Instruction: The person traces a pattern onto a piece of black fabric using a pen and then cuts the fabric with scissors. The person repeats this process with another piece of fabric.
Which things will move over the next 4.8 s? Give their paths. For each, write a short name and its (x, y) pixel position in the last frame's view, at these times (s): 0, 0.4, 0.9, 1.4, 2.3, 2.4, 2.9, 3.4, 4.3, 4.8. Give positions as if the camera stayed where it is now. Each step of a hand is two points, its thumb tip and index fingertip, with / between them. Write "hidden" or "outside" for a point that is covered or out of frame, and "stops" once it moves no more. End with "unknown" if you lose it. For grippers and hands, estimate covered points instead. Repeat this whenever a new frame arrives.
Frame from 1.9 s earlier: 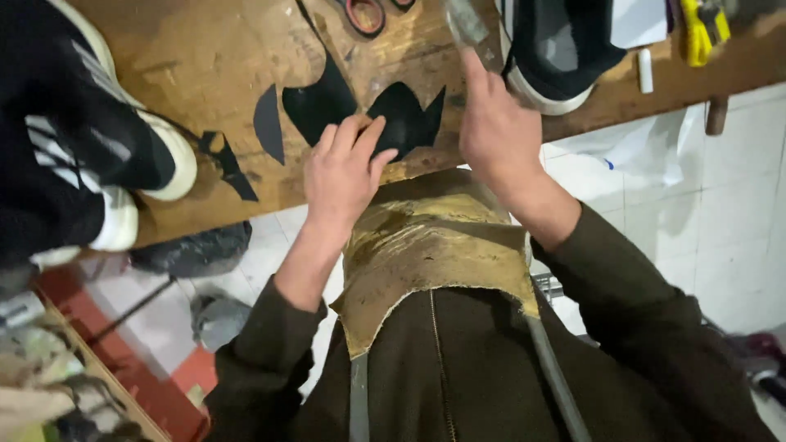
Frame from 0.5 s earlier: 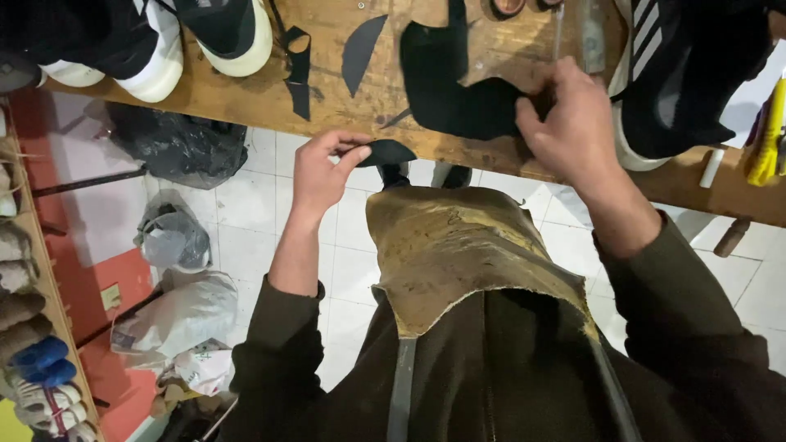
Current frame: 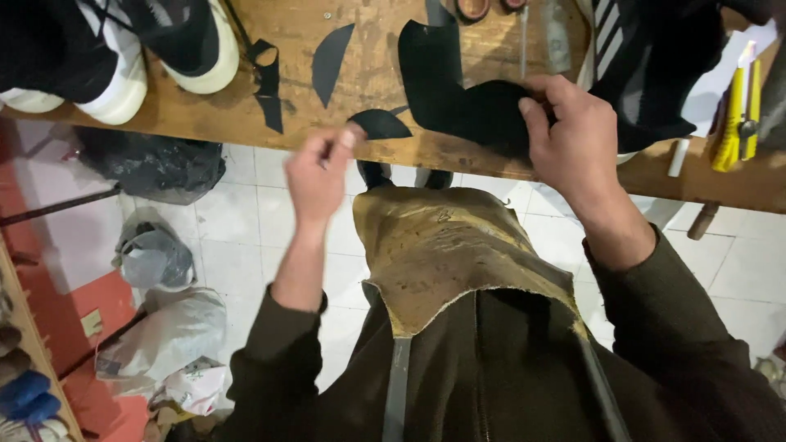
black fabric piece: (464, 98) (477, 111) (369, 106) (349, 114) (605, 150) (630, 140) (783, 130) (746, 151) (735, 166) (749, 157)
scissors with black and red handles: (488, 9) (488, 9) outside outside (746, 155) (705, 170) (589, 238) (639, 248) (624, 239) (622, 243)
left hand: (349, 134)/(356, 135) (463, 128)/(465, 102) (396, 149)/(367, 80) (378, 159)/(333, 82) (616, 185)/(623, 132) (645, 171)/(652, 124) (766, 192)/outside (718, 209)/(730, 162) (726, 221)/(748, 170) (763, 220)/outside
right hand: (526, 100)/(529, 83) (533, 109)/(535, 107) outside outside (635, 211)/(661, 194) (608, 239)/(634, 223) (575, 308)/(573, 278) (629, 326)/(618, 289) (619, 319)/(612, 286) (622, 329)/(610, 292)

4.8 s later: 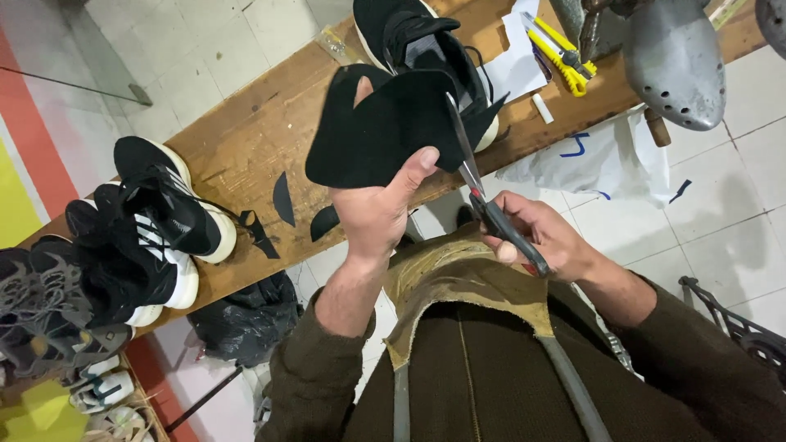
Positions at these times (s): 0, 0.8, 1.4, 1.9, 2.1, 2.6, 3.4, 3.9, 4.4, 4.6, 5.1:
black fabric piece: (383, 128) (383, 129) (396, 134) (390, 130) (389, 131) (406, 134) (407, 133) (410, 133) (417, 139) stops
scissors with black and red handles: (481, 196) (483, 197) (486, 196) (482, 197) (482, 199) (484, 198) (483, 202) (483, 205) (471, 211) stops
left hand: (430, 146)/(365, 90) (427, 144)/(380, 91) (442, 156)/(381, 91) (442, 159)/(399, 106) (436, 156)/(381, 86) (453, 162)/(420, 116) (450, 161)/(420, 102) (448, 168)/(419, 112) (431, 164)/(421, 160) (442, 167)/(432, 165) (427, 173)/(420, 177)
right hand: (498, 256)/(492, 235) (501, 249)/(503, 236) (506, 251)/(505, 234) (500, 245)/(498, 234) (504, 251)/(503, 239) (503, 247)/(500, 234) (502, 250)/(501, 237) (505, 255)/(501, 245) (485, 260)/(486, 250) (482, 260)/(481, 248) (491, 260)/(491, 251)

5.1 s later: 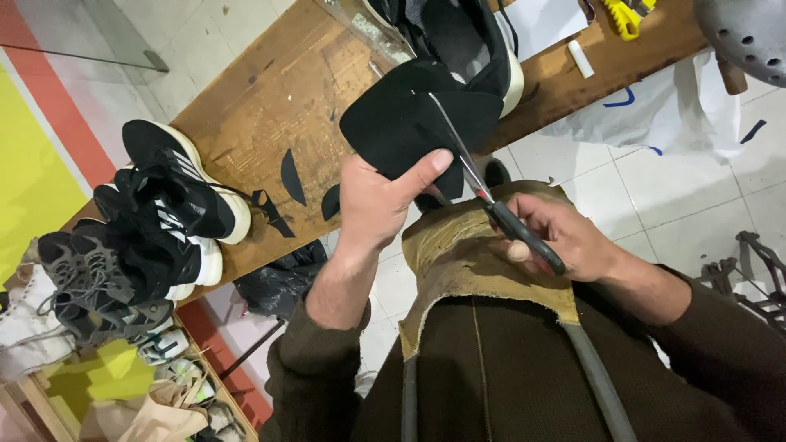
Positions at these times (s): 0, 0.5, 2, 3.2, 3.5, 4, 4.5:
black fabric piece: (415, 120) (413, 126) (394, 106) (400, 122) (401, 137) (398, 147) (401, 153)
scissors with black and red handles: (485, 196) (486, 200) (483, 197) (474, 205) (475, 208) (469, 212) (466, 214)
left hand: (430, 158)/(422, 161) (429, 156)/(420, 146) (430, 164)/(412, 127) (417, 175)/(413, 171) (419, 179)/(416, 173) (406, 176)/(406, 185) (409, 186)/(411, 191)
right hand: (504, 253)/(506, 241) (507, 259)/(508, 242) (505, 249)/(504, 234) (496, 262)/(497, 243) (501, 264)/(498, 248) (496, 269)/(501, 253) (495, 267)/(495, 249)

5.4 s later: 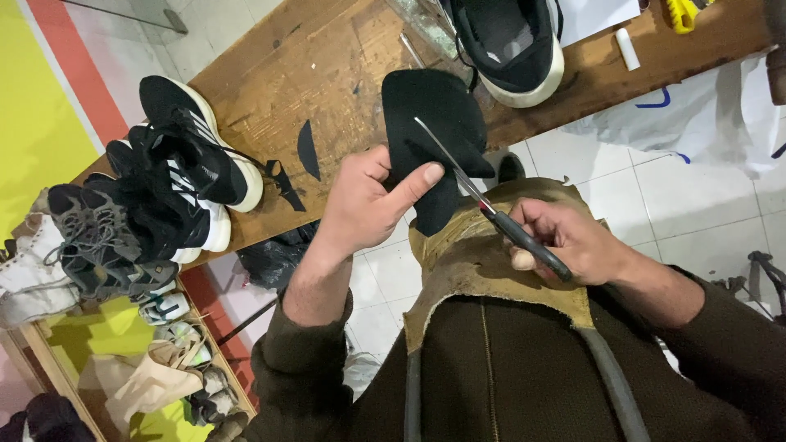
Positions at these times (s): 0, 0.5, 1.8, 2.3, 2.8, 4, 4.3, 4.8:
black fabric piece: (435, 138) (437, 145) (443, 159) (446, 165) (439, 164) (431, 162) (413, 183) (381, 159)
black fabric offcut: hidden hidden hidden hidden hidden hidden (460, 118) (387, 92)
scissors with black and red handles: (485, 206) (481, 206) (477, 205) (477, 209) (475, 203) (463, 194) (451, 180) (436, 155)
left hand: (432, 169)/(423, 185) (437, 170)/(432, 180) (427, 174)/(397, 204) (430, 179)/(424, 195) (423, 173)/(418, 189) (406, 156)/(411, 176) (403, 151)/(403, 171) (380, 115)/(380, 142)
right hand: (511, 263)/(511, 248) (503, 265)/(504, 246) (508, 262)/(508, 245) (503, 267)/(501, 247) (504, 260)/(505, 243) (491, 251)/(499, 234) (482, 232)/(479, 212) (462, 205)/(474, 190)

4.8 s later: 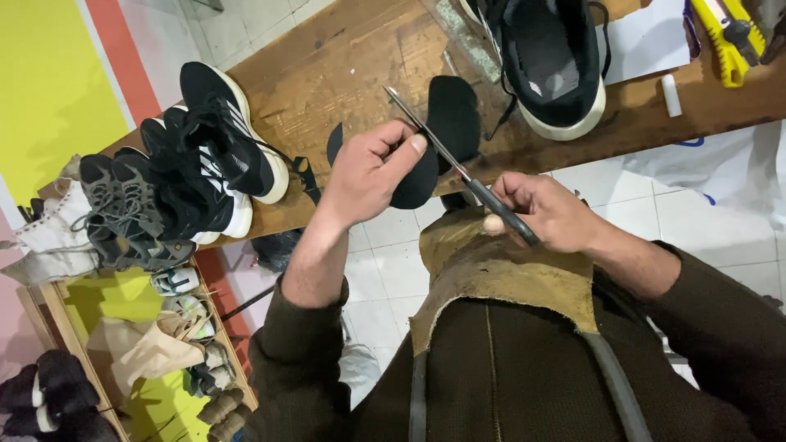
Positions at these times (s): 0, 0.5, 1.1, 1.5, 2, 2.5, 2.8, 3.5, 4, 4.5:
black fabric piece: (415, 178) (399, 162) (389, 155) (380, 216) (337, 240) (287, 231) (222, 258) (108, 248) (112, 274) (127, 297)
scissors with black and red handles: (467, 177) (453, 146) (461, 102) (410, 147) (373, 177) (392, 182) (348, 201) (336, 265) (321, 265) (323, 269)
left hand: (420, 136)/(416, 161) (395, 126)/(405, 137) (374, 180)/(373, 169) (367, 229)/(365, 198) (351, 251)/(349, 225) (304, 244)/(306, 249) (269, 276)/(251, 270) (183, 282)/(158, 268) (187, 297)/(166, 290) (198, 315)/(179, 306)
right hand: (487, 230)/(500, 216) (462, 194)/(477, 183) (409, 171)/(431, 141) (411, 204)/(414, 176) (347, 224)/(356, 182) (350, 265)/(366, 224) (322, 287)/(339, 242) (374, 325)/(378, 280) (366, 325)/(373, 284) (362, 330)/(370, 286)

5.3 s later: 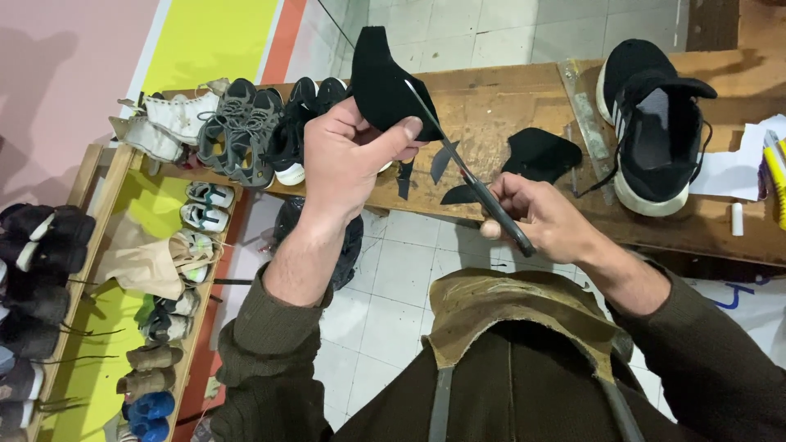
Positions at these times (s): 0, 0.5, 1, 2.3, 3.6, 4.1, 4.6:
black fabric piece: (391, 88) (395, 90) (408, 98) (425, 104) (437, 126) (449, 134) (449, 135)
scissors with black and red handles: (469, 176) (473, 179) (472, 178) (480, 177) stops
left hand: (414, 126)/(405, 116) (421, 129)/(411, 113) (430, 138)/(419, 118) (426, 129)/(424, 121) (427, 130)/(421, 140) (433, 120)/(422, 132) (435, 120)/(425, 135)

